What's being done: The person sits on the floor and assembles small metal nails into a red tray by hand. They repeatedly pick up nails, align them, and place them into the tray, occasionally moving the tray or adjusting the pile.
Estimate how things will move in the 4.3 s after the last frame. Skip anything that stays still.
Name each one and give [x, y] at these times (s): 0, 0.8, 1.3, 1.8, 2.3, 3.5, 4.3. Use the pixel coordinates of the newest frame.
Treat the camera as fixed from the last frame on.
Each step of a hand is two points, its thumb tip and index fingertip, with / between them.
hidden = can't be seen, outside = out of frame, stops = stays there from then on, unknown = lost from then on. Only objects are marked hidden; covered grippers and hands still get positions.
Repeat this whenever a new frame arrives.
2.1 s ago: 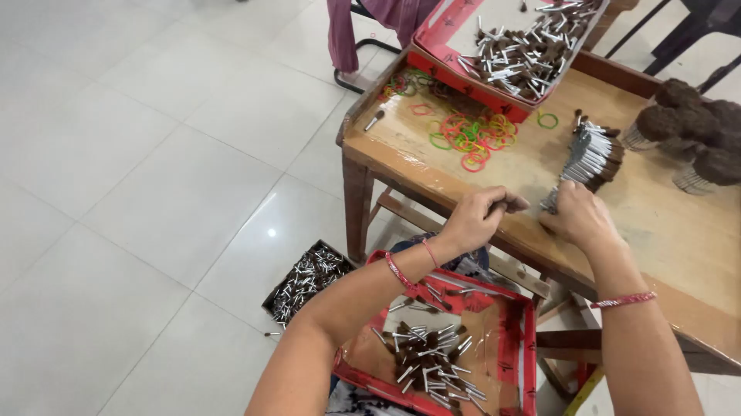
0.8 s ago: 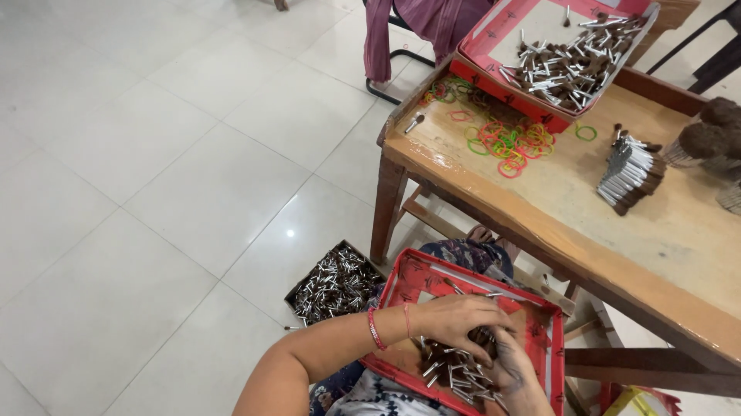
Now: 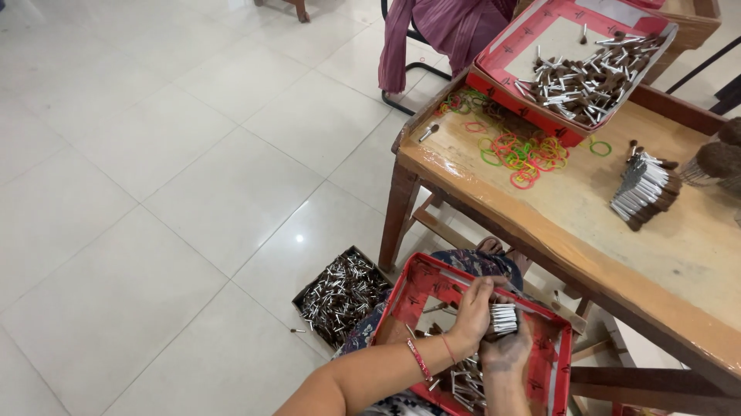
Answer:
bundle of small brush heads with metal ferrules: [501, 319] [509, 336] [519, 336] [522, 335] [519, 334] [529, 332] [524, 335]
left hand: [490, 279]/[505, 282] [536, 317]/[543, 299] [545, 312]/[552, 300] [547, 314]/[555, 301] [544, 309]/[551, 294] [550, 314]/[555, 296] [550, 305]/[556, 289]
right hand: [523, 311]/[509, 297] [537, 316]/[522, 290] [536, 307]/[513, 291] [542, 308]/[514, 283] [543, 311]/[519, 285] [546, 313]/[529, 292] [552, 316]/[538, 298]

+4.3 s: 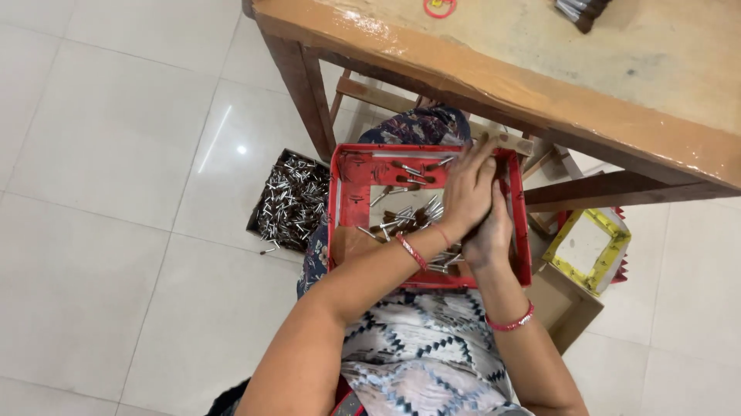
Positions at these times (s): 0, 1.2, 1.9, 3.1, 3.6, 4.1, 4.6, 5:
left hand: [501, 175]/[506, 152] [513, 160]/[520, 136] [488, 148]/[492, 123] [496, 182]/[502, 158] [501, 187]/[507, 163] [500, 185]/[506, 161] [496, 188]/[500, 166] [485, 166]/[486, 142]
right hand: [506, 183]/[490, 165] [514, 166]/[500, 144] [501, 173]/[483, 153] [502, 179]/[482, 158] [505, 178]/[484, 158] [505, 175]/[484, 156] [500, 178]/[479, 161] [495, 181]/[476, 164]

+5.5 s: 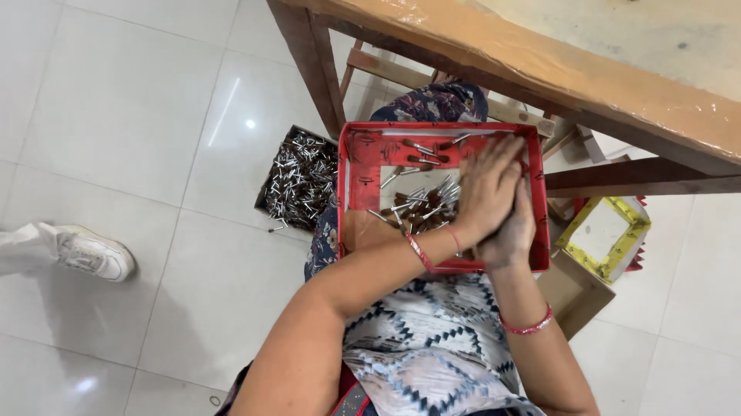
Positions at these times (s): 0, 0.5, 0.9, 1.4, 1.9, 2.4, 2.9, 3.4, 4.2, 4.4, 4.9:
bundle of small brush heads with metal ferrules: [500, 213] [493, 202] [506, 198] [501, 194] [496, 197] [501, 197] [499, 200] [501, 203] [475, 199] [491, 203] [498, 203]
left hand: [515, 163]/[518, 136] [513, 156]/[519, 130] [525, 171]/[535, 144] [520, 163]/[528, 134] [517, 166]/[524, 141] [521, 170]/[529, 145] [518, 169]/[527, 146] [495, 149]/[499, 125] [502, 163]/[510, 141] [508, 176]/[518, 157] [508, 181]/[512, 156]
right hand: [528, 183]/[512, 158] [525, 171]/[504, 149] [523, 166]/[503, 140] [519, 159]/[501, 138] [513, 163]/[493, 142] [517, 162]/[496, 141] [516, 164]/[496, 143] [514, 173]/[489, 153] [506, 168]/[483, 153] [509, 167]/[486, 144] [509, 168]/[490, 146]

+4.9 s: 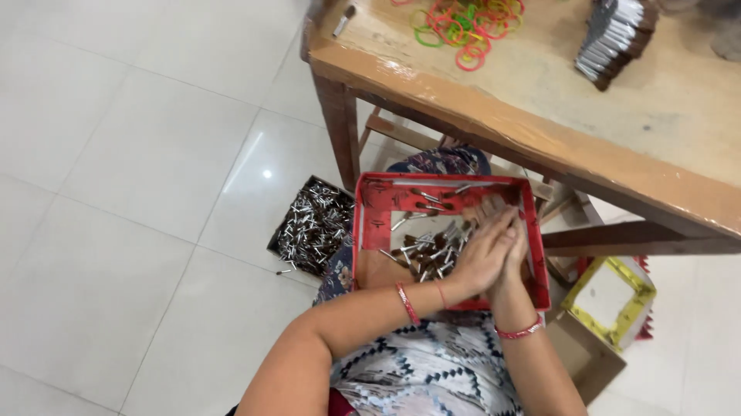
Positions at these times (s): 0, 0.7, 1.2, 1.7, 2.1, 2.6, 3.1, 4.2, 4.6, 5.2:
bundle of small brush heads with metal ferrules: [498, 248] [493, 256] [490, 254] [495, 256] [493, 259] [493, 257] [494, 250] [473, 239] [482, 229] [466, 241]
left hand: [507, 228]/[510, 207] [494, 204]/[497, 183] [492, 205]/[493, 184] [497, 208]/[496, 185] [512, 226]/[517, 202] [493, 200]/[495, 177] [506, 218]/[513, 195] [478, 184]/[489, 164] [472, 192]/[513, 169] [482, 195]/[495, 171]
right hand: [508, 217]/[490, 197] [507, 223]/[494, 202] [498, 224]/[492, 207] [506, 229]/[497, 211] [507, 225]/[492, 204] [498, 220]/[483, 211] [511, 217]/[492, 194] [495, 217]/[477, 202] [513, 223]/[480, 198] [487, 218]/[481, 195]

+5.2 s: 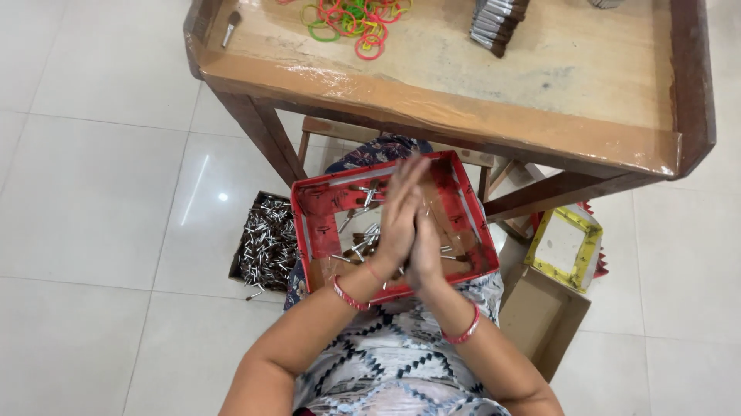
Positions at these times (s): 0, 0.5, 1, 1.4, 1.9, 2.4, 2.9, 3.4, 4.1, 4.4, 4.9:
bundle of small brush heads with metal ferrules: [412, 232] [414, 230] [418, 233] [433, 231] [436, 229] [438, 228] [422, 227] [418, 229] [418, 239] [417, 222] [418, 219]
left hand: [416, 186]/[426, 159] [416, 183]/[419, 160] [422, 179]/[427, 155] [440, 205]/[441, 177] [445, 203]/[445, 174] [447, 201]/[450, 170] [418, 181]/[437, 150] [401, 202]/[438, 162] [423, 199]/[430, 171] [407, 189]/[421, 160] [402, 195]/[413, 181]
right hand: [429, 206]/[422, 182] [419, 204]/[406, 197] [432, 199]/[422, 181] [437, 188]/[421, 173] [437, 188]/[424, 173] [440, 190]/[429, 171] [440, 206]/[423, 188] [454, 216]/[420, 193] [431, 208]/[418, 192] [436, 203]/[406, 191] [409, 214]/[405, 203]

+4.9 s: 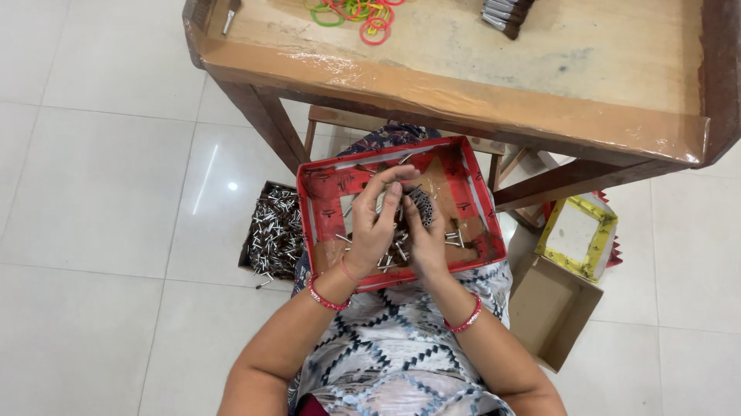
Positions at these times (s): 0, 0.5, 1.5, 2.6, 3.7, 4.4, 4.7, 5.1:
bundle of small brush heads with metal ferrules: [417, 209] [413, 224] [412, 225] [411, 231] [393, 221] [413, 236] [412, 235] [407, 226]
left hand: [397, 185]/[409, 170] [401, 217]/[410, 197] [399, 219]/[404, 199] [401, 231]/[416, 198] [385, 230]/[399, 185] [407, 241]/[427, 214] [408, 242]/[428, 204] [406, 243]/[422, 205]
right hand: [409, 204]/[405, 193] [405, 219]/[407, 205] [408, 227]/[403, 201] [404, 233]/[401, 202] [408, 230]/[392, 210] [410, 237]/[406, 215] [413, 233]/[428, 187] [410, 238]/[414, 199]

